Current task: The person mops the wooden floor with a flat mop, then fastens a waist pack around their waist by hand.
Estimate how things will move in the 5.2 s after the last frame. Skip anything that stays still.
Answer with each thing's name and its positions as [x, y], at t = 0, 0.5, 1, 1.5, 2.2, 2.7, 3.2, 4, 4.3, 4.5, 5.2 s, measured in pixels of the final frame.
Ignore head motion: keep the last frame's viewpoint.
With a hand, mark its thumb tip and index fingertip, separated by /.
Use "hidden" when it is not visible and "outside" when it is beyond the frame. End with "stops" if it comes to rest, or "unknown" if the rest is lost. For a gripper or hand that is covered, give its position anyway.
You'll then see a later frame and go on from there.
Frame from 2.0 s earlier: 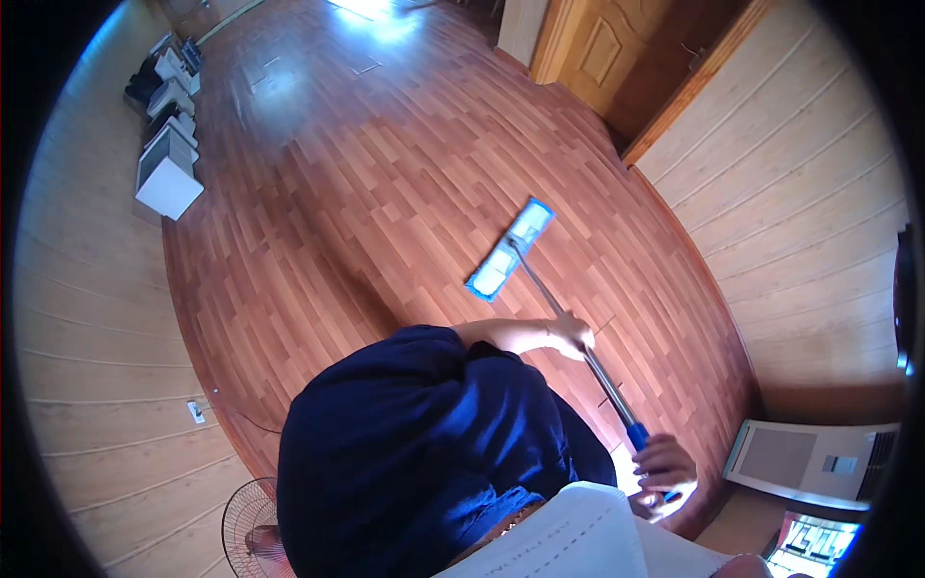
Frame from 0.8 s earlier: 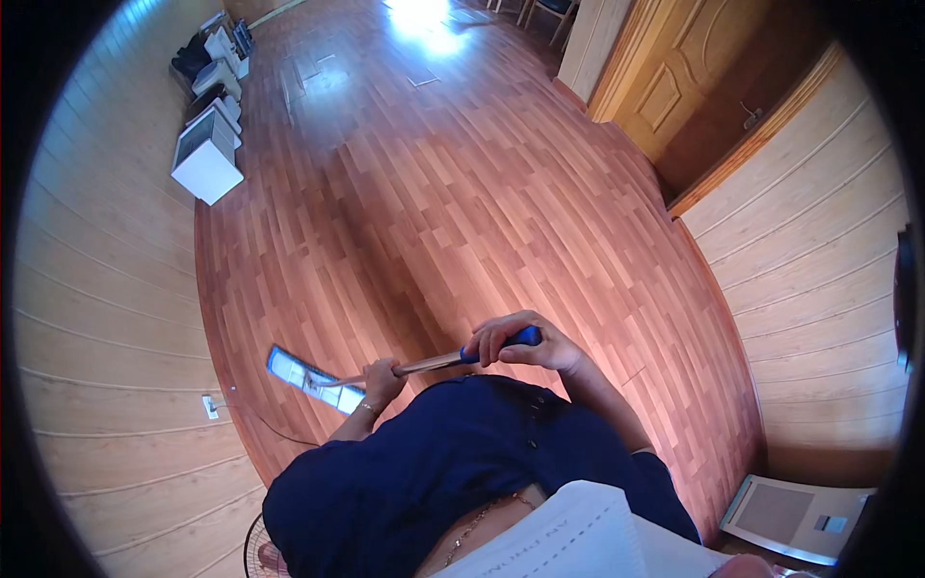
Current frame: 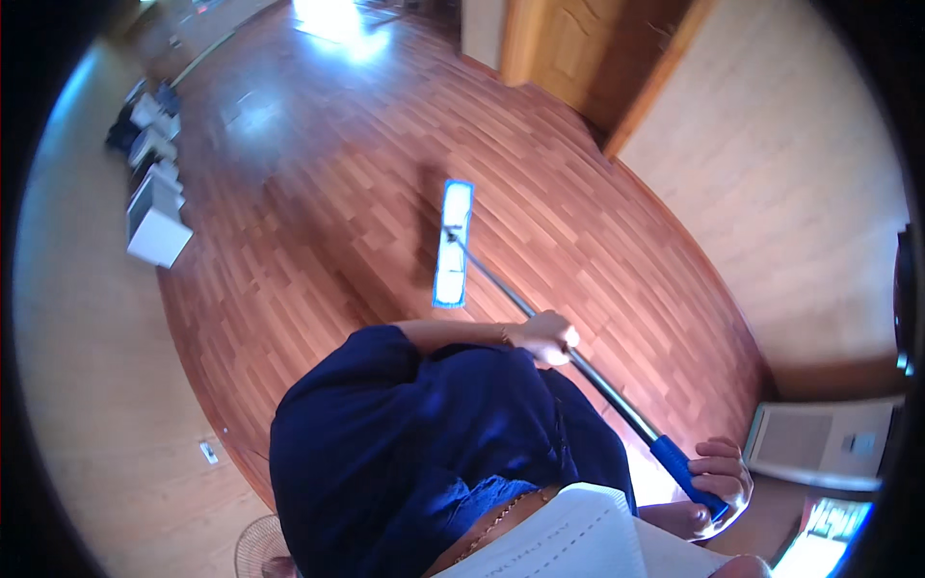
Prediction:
flat mop with blue grip: [526, 309] [647, 365] [627, 301] [553, 204] [407, 208] [343, 327] [368, 231] [559, 127] [577, 140] [540, 156] [619, 187]
left hand: [561, 356]/[557, 351] [641, 431]/[645, 427] [625, 364]/[626, 360] [559, 213]/[552, 214] [425, 223]/[411, 229] [347, 341]/[342, 345] [377, 258]/[369, 266] [545, 161]/[541, 149] [584, 163]/[573, 124] [583, 175]/[574, 143] [592, 165]/[585, 179]
right hand: [688, 510]/[700, 477] [658, 557]/[665, 551] [665, 452]/[664, 453] [545, 244]/[552, 235] [476, 231]/[479, 213] [399, 291]/[399, 287] [442, 147]/[445, 152] [542, 160]/[552, 150] [535, 163]/[545, 155] [504, 182]/[510, 174] [555, 215]/[561, 212]

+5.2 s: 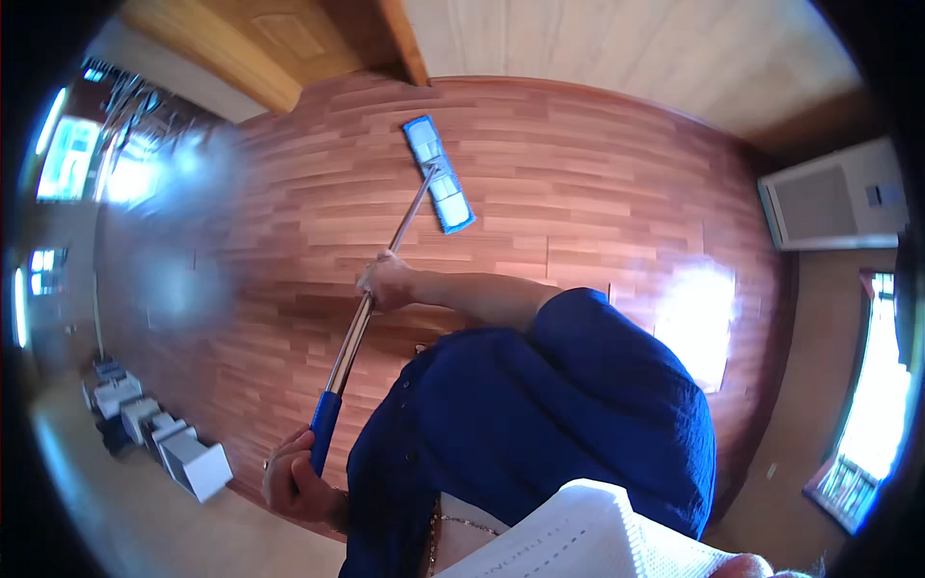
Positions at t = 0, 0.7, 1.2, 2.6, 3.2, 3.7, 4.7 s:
flat mop with blue grip: [390, 253] [577, 331] [576, 447] [719, 285] [577, 139] [650, 133] [810, 236]
left hand: [293, 453]/[306, 455] [449, 412]/[437, 391] [582, 441]/[578, 442] [741, 307]/[717, 312] [663, 370]/[652, 269] [767, 251]/[760, 235] [834, 219]/[835, 205]
right hand: [378, 305]/[380, 297] [541, 312]/[547, 310] [562, 417]/[561, 428] [674, 277]/[680, 278] [481, 200]/[474, 194] [572, 189]/[564, 185] [774, 232]/[776, 237]

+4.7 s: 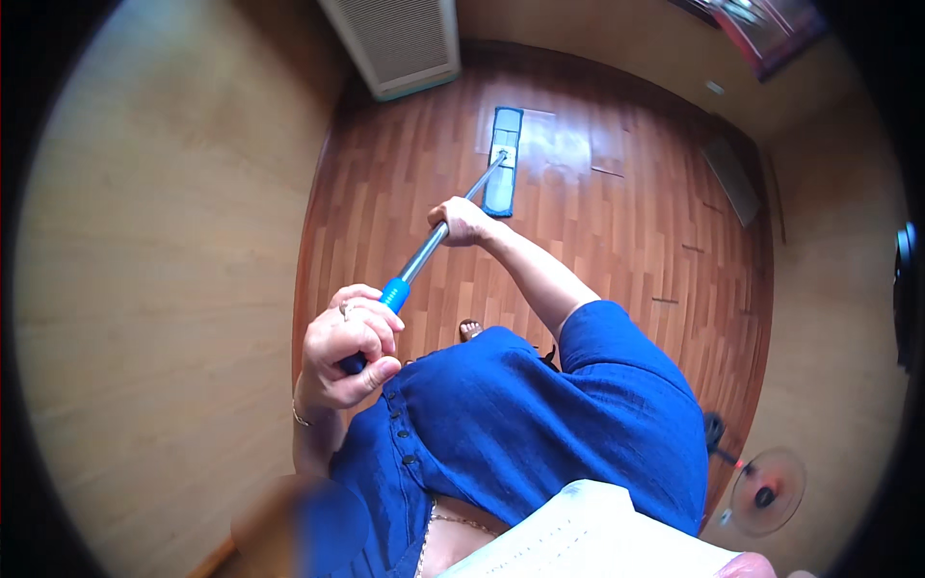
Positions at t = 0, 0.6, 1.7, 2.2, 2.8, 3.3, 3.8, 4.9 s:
flat mop with blue grip: [438, 234] [522, 351] [549, 519] [646, 549] [584, 536] [652, 376] [632, 219] [588, 244]
left hand: [400, 368]/[369, 368] [365, 460]/[354, 433] [558, 530]/[566, 535] outside [547, 520]/[554, 517] [601, 416]/[603, 411] [608, 228]/[605, 223] [552, 246]/[540, 232]
right hand: [437, 235]/[444, 231] [496, 315]/[505, 322] [545, 486]/[548, 491] [606, 525]/[625, 517] outside outside [668, 320]/[675, 316] [680, 333]/[671, 333]

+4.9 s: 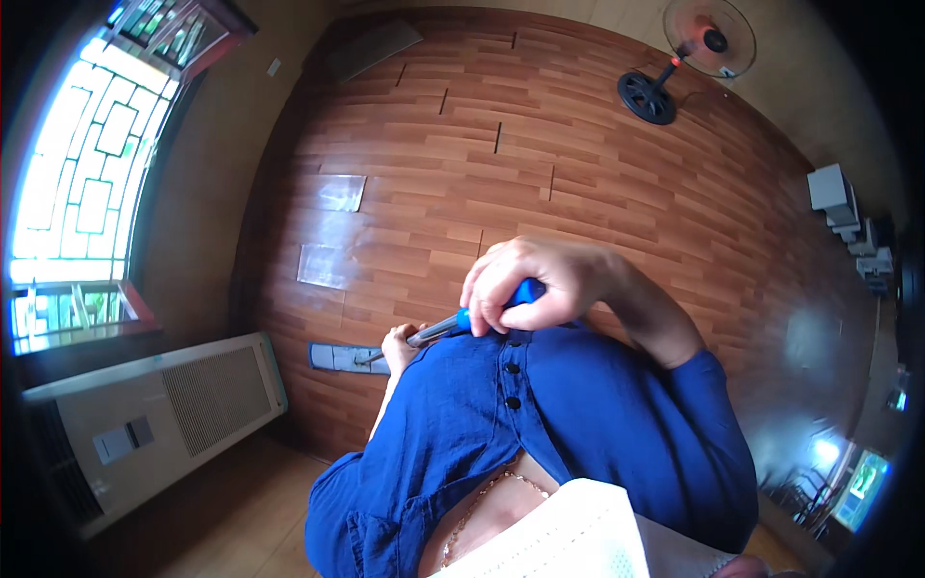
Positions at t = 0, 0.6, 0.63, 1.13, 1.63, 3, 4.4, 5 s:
flat mop with blue grip: [422, 337] [661, 263] [671, 260] [737, 270] [708, 243] [393, 125] [717, 241] [715, 328]
left hand: [428, 328]/[415, 337] [617, 278]/[613, 267] [628, 278]/[626, 265] [725, 325]/[725, 324] [697, 306]/[702, 304] [397, 152]/[392, 154] [670, 247]/[667, 236] [668, 352]/[665, 356]
right hand: [513, 323]/[512, 330] [800, 372]/[790, 353] [805, 381]/[796, 358] [789, 462]/[792, 446] [761, 410]/[767, 405] [468, 99]/[473, 96] [795, 326]/[794, 327] [691, 468]/[702, 453]

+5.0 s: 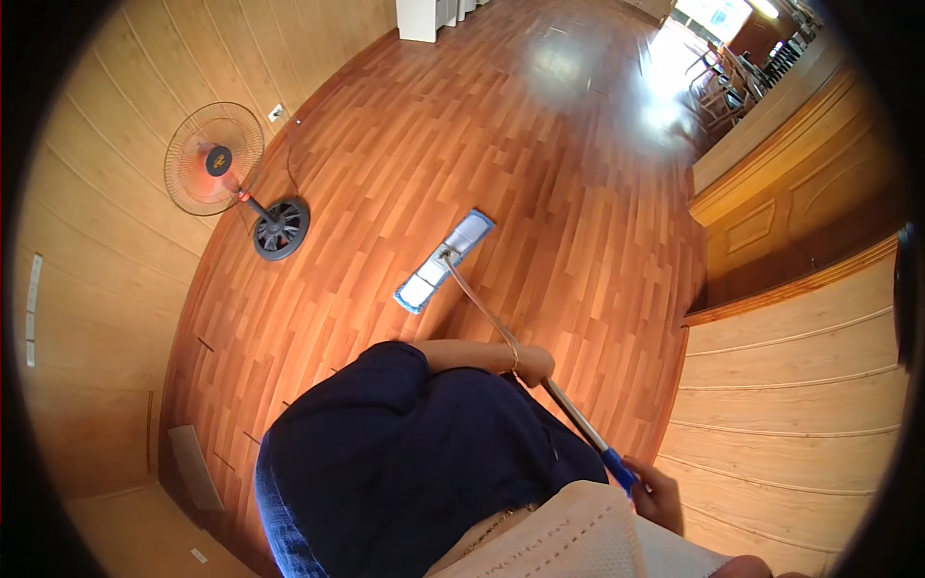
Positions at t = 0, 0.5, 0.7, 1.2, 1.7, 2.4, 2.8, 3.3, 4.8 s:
flat mop with blue grip: [513, 345] [460, 290] [425, 248] [383, 161] [344, 84] [333, 98] [297, 130] [301, 277] [529, 203]
left hand: [528, 380]/[531, 380] [481, 338]/[485, 336] [452, 293]/[455, 290] [378, 259]/[382, 249] [337, 282]/[333, 288] [339, 166]/[329, 165] [291, 165]/[282, 152] [205, 384]/[213, 383] [470, 160]/[475, 160]
right hand: [633, 488]/[628, 464] [533, 416]/[543, 399] [476, 340]/[484, 327] [449, 202]/[451, 200] [378, 96]/[376, 96] [347, 134]/[348, 133] [291, 176]/[278, 185] [327, 316]/[314, 307] [512, 232]/[517, 234]

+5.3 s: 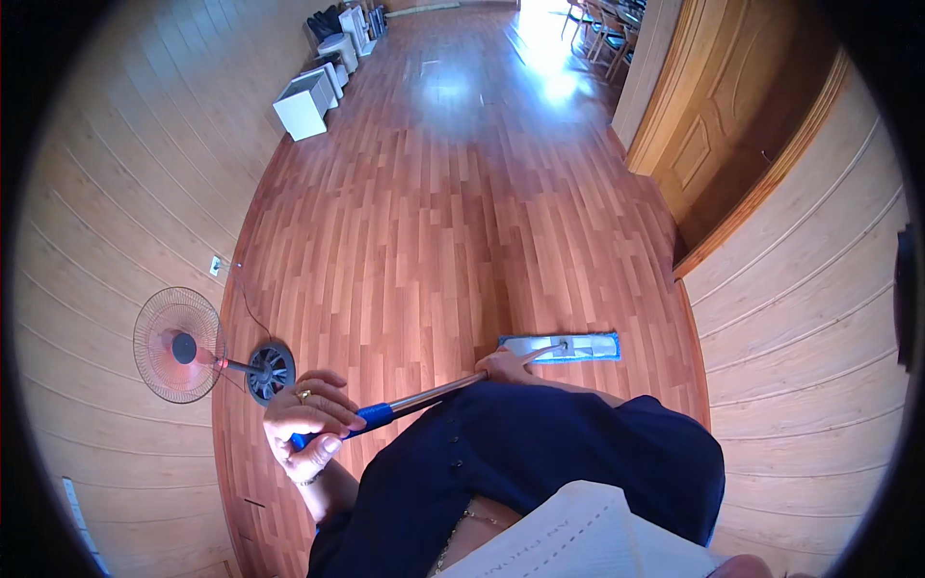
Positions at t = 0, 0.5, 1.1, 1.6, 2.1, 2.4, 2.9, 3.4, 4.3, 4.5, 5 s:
flat mop with blue grip: [474, 377] [519, 355] [615, 292] [651, 337] [642, 403] [656, 452] [692, 549] outside outside outside [718, 576]
left hand: [344, 436]/[346, 425] [443, 428]/[442, 428] [614, 328]/[614, 330] [654, 365]/[648, 366] [607, 448]/[608, 439] [623, 515]/[626, 501] outside outside unknown
right hand: [479, 380]/[485, 379] [512, 360]/[516, 358] [589, 306]/[589, 304] [617, 347]/[616, 343] [617, 407]/[621, 404] [623, 446]/[629, 445] [653, 530]/[656, 528] [651, 577]/outside [648, 573]/[648, 573] [645, 550]/[650, 547] [629, 527]/[638, 511]

